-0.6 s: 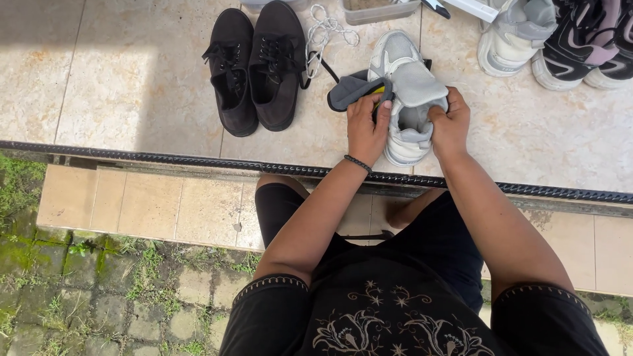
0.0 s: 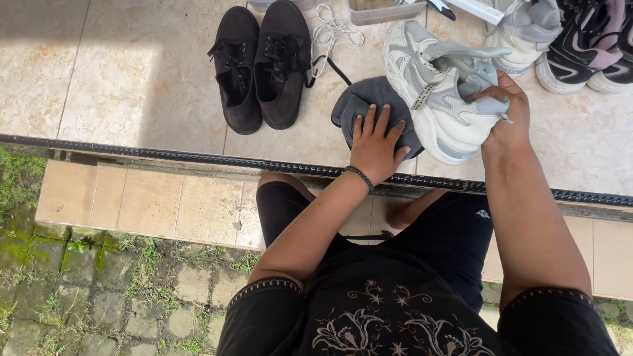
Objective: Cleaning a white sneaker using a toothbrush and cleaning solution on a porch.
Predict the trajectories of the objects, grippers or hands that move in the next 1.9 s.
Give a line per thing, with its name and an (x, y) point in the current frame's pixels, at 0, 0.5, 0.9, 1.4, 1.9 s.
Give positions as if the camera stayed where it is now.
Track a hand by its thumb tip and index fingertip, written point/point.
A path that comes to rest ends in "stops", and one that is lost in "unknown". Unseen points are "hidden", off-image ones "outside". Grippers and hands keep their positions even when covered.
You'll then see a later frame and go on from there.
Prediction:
white and grey sneaker: (445, 91) (421, 95) (415, 87) stops
dark grey cloth: (374, 114) (392, 138) (401, 150) stops
white shoelace: (330, 34) (330, 34) (333, 37) (342, 33) (344, 43)
left hand: (409, 147)/(403, 122) (391, 153)/(392, 148) (359, 84)/(357, 72) (392, 80)/(381, 57) (384, 81)/(381, 77)
right hand: (475, 100)/(479, 71) (450, 106)/(456, 84) (440, 98)/(442, 78) (430, 87)/(424, 65) (451, 91)/(425, 84)

